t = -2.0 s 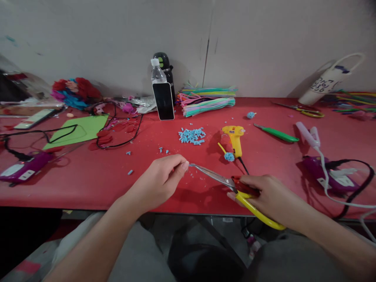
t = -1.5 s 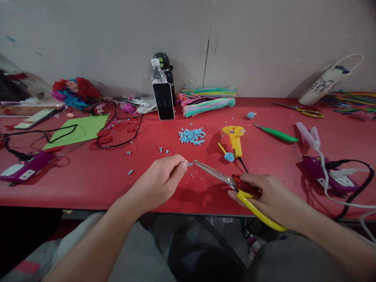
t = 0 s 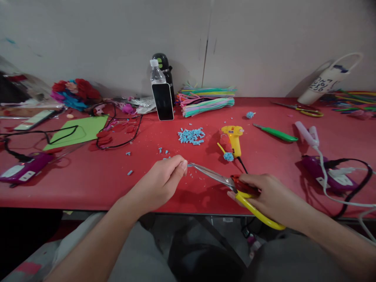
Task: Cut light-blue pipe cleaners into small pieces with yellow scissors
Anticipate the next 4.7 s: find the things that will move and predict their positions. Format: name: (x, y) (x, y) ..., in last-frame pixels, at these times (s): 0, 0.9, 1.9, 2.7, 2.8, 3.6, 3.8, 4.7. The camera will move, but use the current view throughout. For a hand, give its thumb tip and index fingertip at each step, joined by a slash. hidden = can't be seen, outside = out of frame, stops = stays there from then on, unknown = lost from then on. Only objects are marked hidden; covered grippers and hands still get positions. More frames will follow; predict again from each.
short light-blue pipe cleaner piece: (190, 165) (190, 165) (191, 165) (192, 165) (192, 165) (132, 175) (129, 172) (129, 172)
left hand: (187, 164)/(179, 178) (186, 164)/(180, 178) (187, 166)/(181, 175) (186, 166)/(182, 176) (186, 166)/(182, 176) (134, 173)/(127, 182) (136, 165)/(121, 178) (192, 144)/(192, 144)
right hand: (237, 195)/(246, 197) (233, 194)/(247, 198) (232, 194)/(249, 199) (234, 194)/(249, 199) (235, 195)/(248, 199) (235, 192)/(251, 196) (237, 192)/(255, 195) (244, 188)/(247, 191)

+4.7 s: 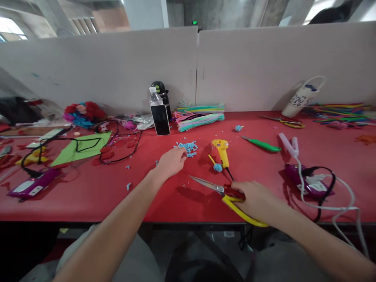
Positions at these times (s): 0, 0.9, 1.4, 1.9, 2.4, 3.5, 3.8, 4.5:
short light-blue pipe cleaner piece: hidden (183, 159) (179, 168) (180, 170) (181, 172) (182, 174) (180, 171) (183, 176)
left hand: (185, 158)/(186, 157) (182, 162)/(183, 162) (176, 169)/(178, 175) (174, 174)/(177, 173) (176, 175)/(178, 178) (176, 177)/(179, 179) (175, 175)/(177, 176) (175, 178)/(180, 178)
right hand: (232, 197)/(235, 199) (232, 194)/(238, 197) (226, 201)/(242, 200) (228, 201)/(242, 200) (233, 195)/(232, 189) (234, 195)/(237, 193) (232, 194)/(242, 198) (231, 203)/(239, 202)

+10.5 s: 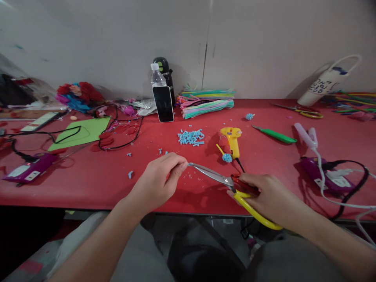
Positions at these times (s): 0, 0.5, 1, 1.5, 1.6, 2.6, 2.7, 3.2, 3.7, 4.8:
right hand: (239, 195)/(249, 196) (231, 193)/(250, 197) (238, 195)/(248, 197) (235, 195)/(247, 196) (233, 193)/(249, 197) (234, 195)/(245, 198) (231, 194)/(246, 198) (231, 200)/(248, 201) (230, 195)/(248, 200) (231, 193)/(247, 200)

